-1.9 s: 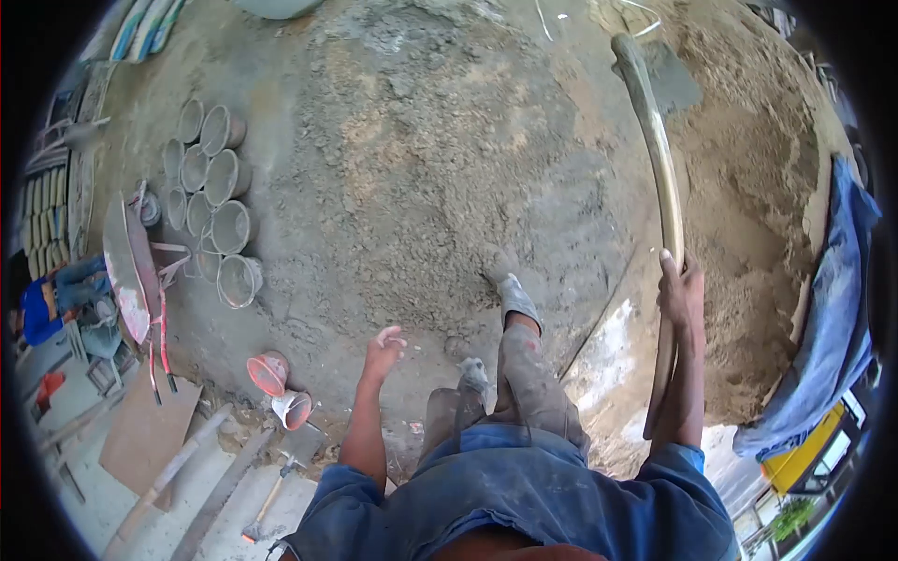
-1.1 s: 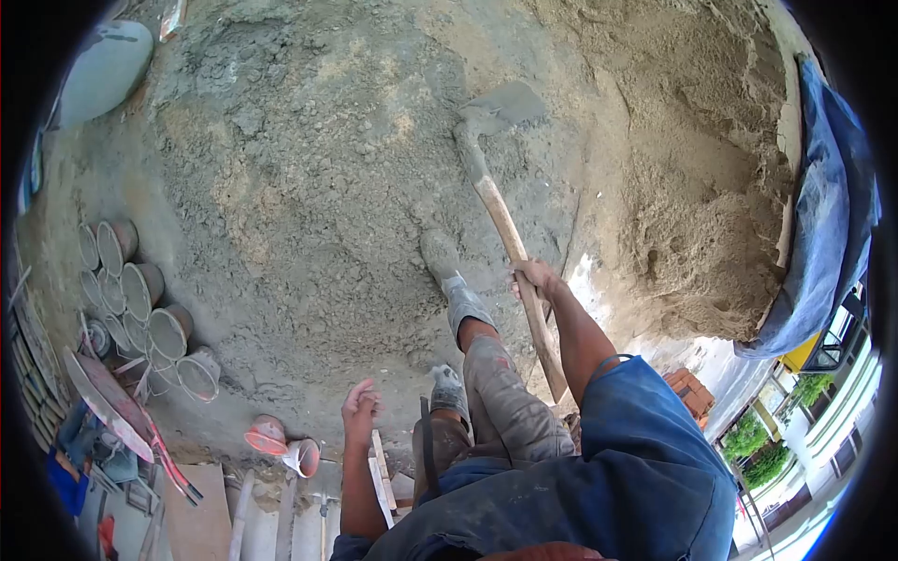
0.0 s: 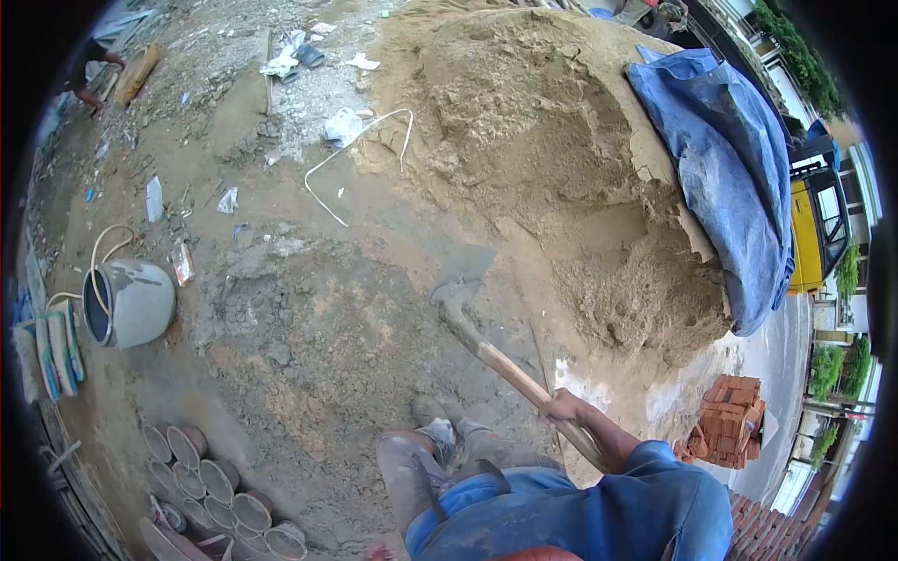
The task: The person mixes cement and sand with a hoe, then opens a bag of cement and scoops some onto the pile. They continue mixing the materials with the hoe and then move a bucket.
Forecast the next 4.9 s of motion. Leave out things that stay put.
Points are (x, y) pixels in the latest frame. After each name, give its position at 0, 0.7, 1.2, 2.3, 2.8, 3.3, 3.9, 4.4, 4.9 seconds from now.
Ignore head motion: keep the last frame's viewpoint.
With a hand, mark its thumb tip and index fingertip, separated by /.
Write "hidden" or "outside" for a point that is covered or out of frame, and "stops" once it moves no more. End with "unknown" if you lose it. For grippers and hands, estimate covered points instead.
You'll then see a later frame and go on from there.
wooden-handled hoe: (502, 365) (464, 236) (336, 124) hidden (79, 161) hidden hidden hidden hidden
left hand: (382, 542)/(387, 537) (217, 255)/(223, 251) (178, 237)/(183, 237) (90, 241)/(94, 243) (80, 241)/(85, 242) (43, 306)/(45, 307) (58, 364)/(61, 364) (49, 392)/(53, 392) unknown
right hand: (541, 411)/(544, 413) (468, 261)/(477, 274) (354, 126)/(366, 128) (133, 109)/(135, 108) (83, 147)/(85, 143) unknown

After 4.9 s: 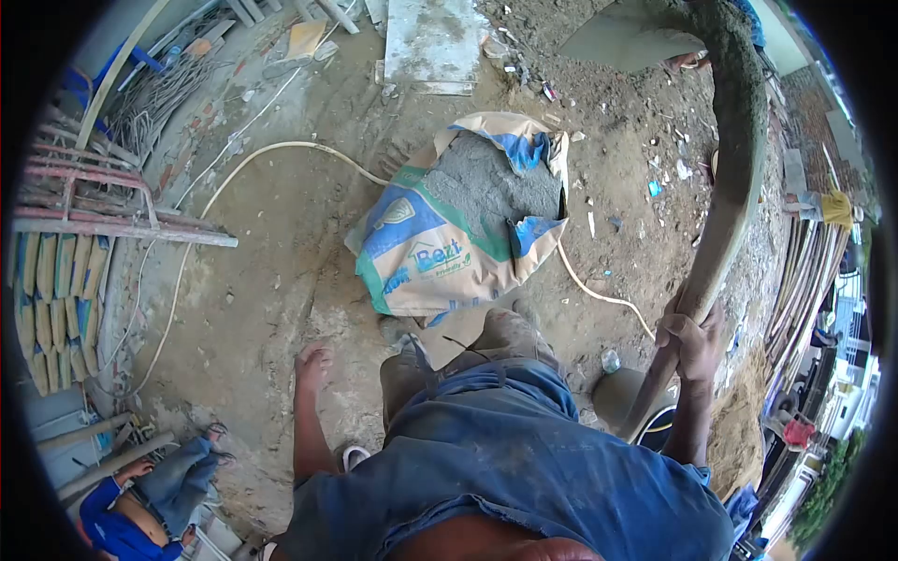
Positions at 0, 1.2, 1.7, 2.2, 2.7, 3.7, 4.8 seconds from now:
wooden-handled hoe: (732, 196) (513, 315) (455, 285) (469, 246) (520, 166) (526, 188) (507, 135)
left hand: (321, 351)/(323, 341) (319, 327)/(327, 315) (390, 263)/(367, 226) (379, 258)/(368, 224) (377, 254)/(368, 222) (377, 255)/(373, 224) (379, 251)/(376, 221)
right hand: (674, 314)/(679, 299) (459, 381)/(477, 374) (443, 353)/(454, 368) (471, 307)/(499, 345) (535, 194)/(591, 212) (555, 235)/(590, 239) (567, 144)/(544, 120)

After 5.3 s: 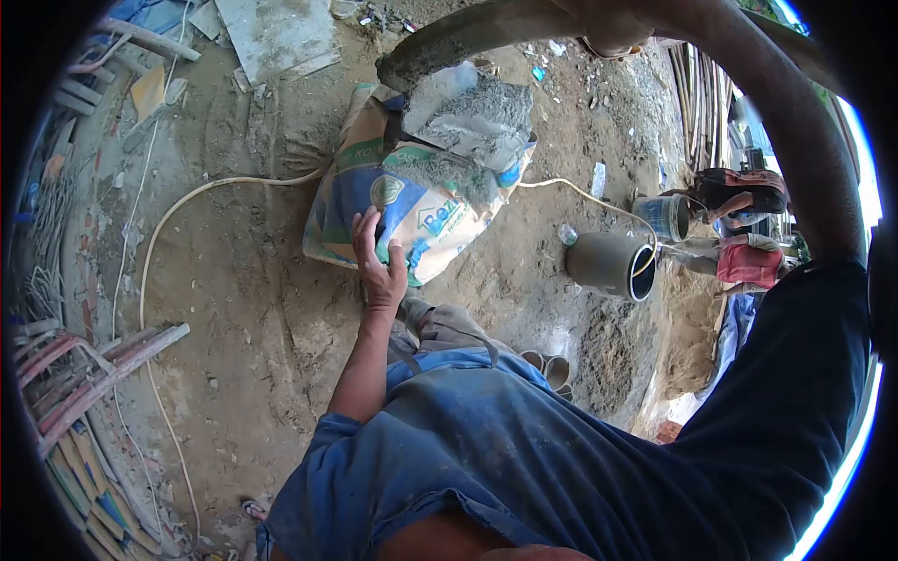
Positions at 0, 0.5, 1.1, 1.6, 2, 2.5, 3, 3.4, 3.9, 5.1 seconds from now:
wooden-handled hoe: (526, 17) (712, 152) (659, 361) (633, 415) (609, 424) (595, 416) (601, 424) (618, 420) (621, 409) (657, 400)
left hand: (395, 238)/(379, 211) (409, 242)/(390, 211) (409, 246)/(389, 219) (558, 198)/(552, 182) (650, 190)/(652, 178) (669, 239)/(669, 234) (676, 267)/(675, 264) (677, 294)/(674, 290) (699, 309)/(698, 306) (677, 378)/(674, 381)
right hand: (611, 34)/(595, 21) (779, 239)/(775, 222) (660, 374)/(658, 371) (630, 424)/(630, 424) (607, 423)/(606, 424) (595, 412)/(592, 414) (600, 421)/(599, 422) (619, 416)/(617, 418) (622, 404)/(622, 404) (643, 412)/(639, 412)

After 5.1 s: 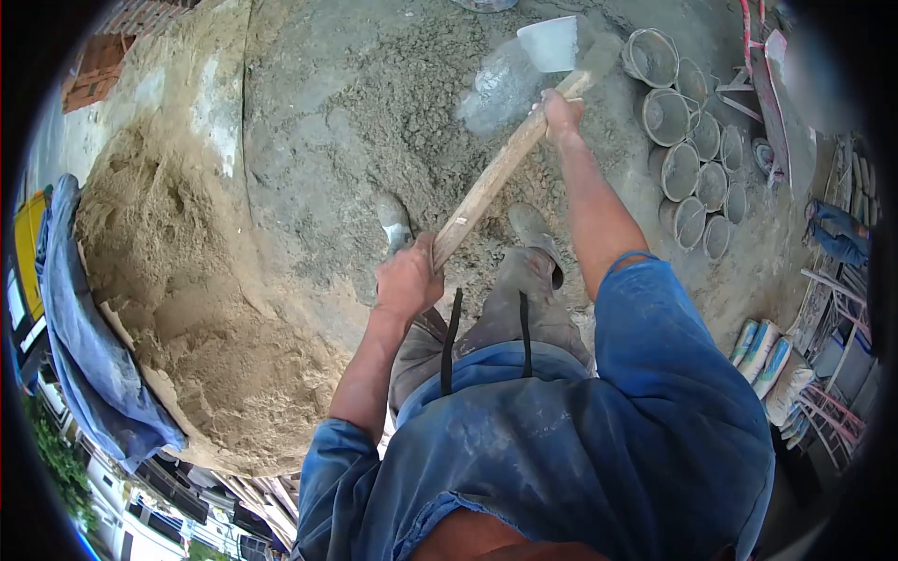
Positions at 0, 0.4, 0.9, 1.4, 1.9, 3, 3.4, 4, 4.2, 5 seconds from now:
wooden-handled hoe: (516, 149) (381, 248) (408, 391) (563, 461) (504, 432) (417, 443) (433, 473) (596, 547) (686, 529) (803, 458)
left hand: (433, 279)/(427, 254) (312, 343)/(311, 326) (279, 375)/(282, 349) (284, 399)/(278, 368) (215, 246)/(222, 221) (197, 172)/(207, 158) (226, 181)/(239, 167) (273, 201)/(282, 195) (303, 217)/(315, 215) (419, 209)/(428, 203)
right hand: (544, 90)/(555, 93) (466, 199)/(472, 199) (486, 267)/(487, 267) (561, 379)/(559, 381) (517, 378)/(507, 380) (455, 363)/(453, 357) (452, 416)/(448, 413) (608, 480)/(607, 476) (692, 496)/(691, 493) (804, 457)/(804, 452)

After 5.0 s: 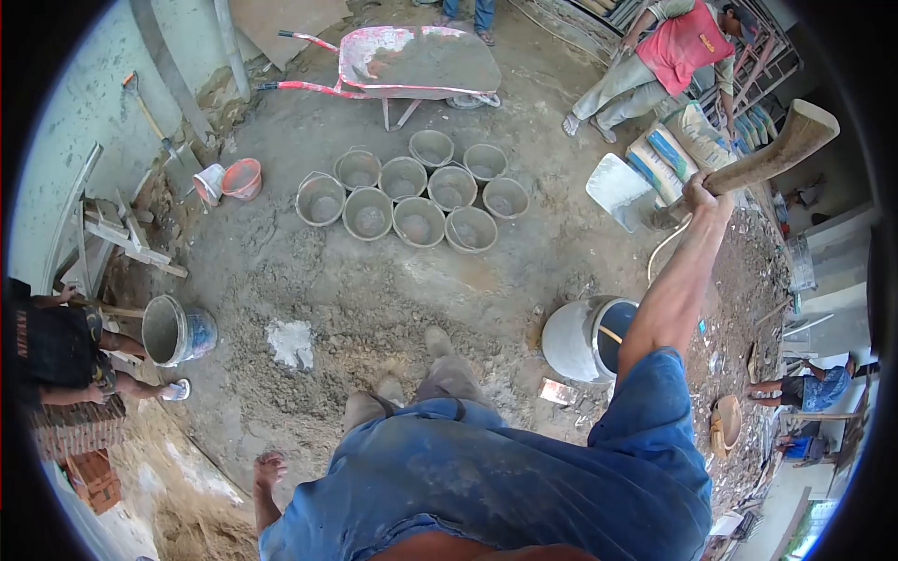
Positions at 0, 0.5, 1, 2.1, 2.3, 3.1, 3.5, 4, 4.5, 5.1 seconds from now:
wooden-handled hoe: (709, 187) (699, 137) (689, 125) (681, 127) (661, 140) (703, 112) hidden hidden hidden hidden
left hand: (276, 456)/(278, 450) (314, 446)/(313, 444) (323, 443)/(324, 440) (352, 473)/(350, 467) (357, 471)/(355, 464) (328, 520)/(331, 517) (310, 538)/(312, 531) outside outside outside
right hand: (726, 171)/(719, 168) (700, 137)/(701, 131) (690, 128)/(689, 121) (692, 122)/(684, 117) (663, 129)/(654, 125) (514, 501)/(513, 499) (482, 517)/(483, 511) outside outside outside

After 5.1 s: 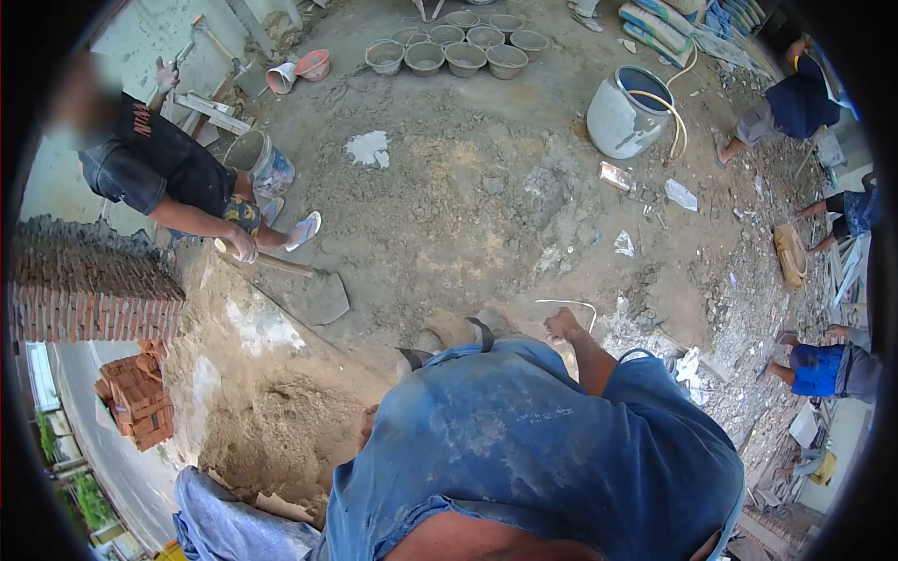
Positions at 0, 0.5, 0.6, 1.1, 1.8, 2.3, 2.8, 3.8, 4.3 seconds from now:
left hand: (379, 405)/(383, 398) (347, 382)/(349, 375) (341, 384)/(343, 377) (338, 392)/(340, 384) (278, 387)/(280, 379) (261, 407)/(265, 401) (193, 368)/(197, 362) (127, 264)/(130, 260) (101, 169)/(100, 162)
right hand: (545, 318)/(550, 316) (515, 314)/(517, 314) (509, 321)/(511, 320) (491, 319)/(493, 319) (362, 253)/(366, 252) (336, 257)/(339, 256) (285, 291)/(289, 290) (202, 243)/(206, 245) (183, 291)/(184, 293)

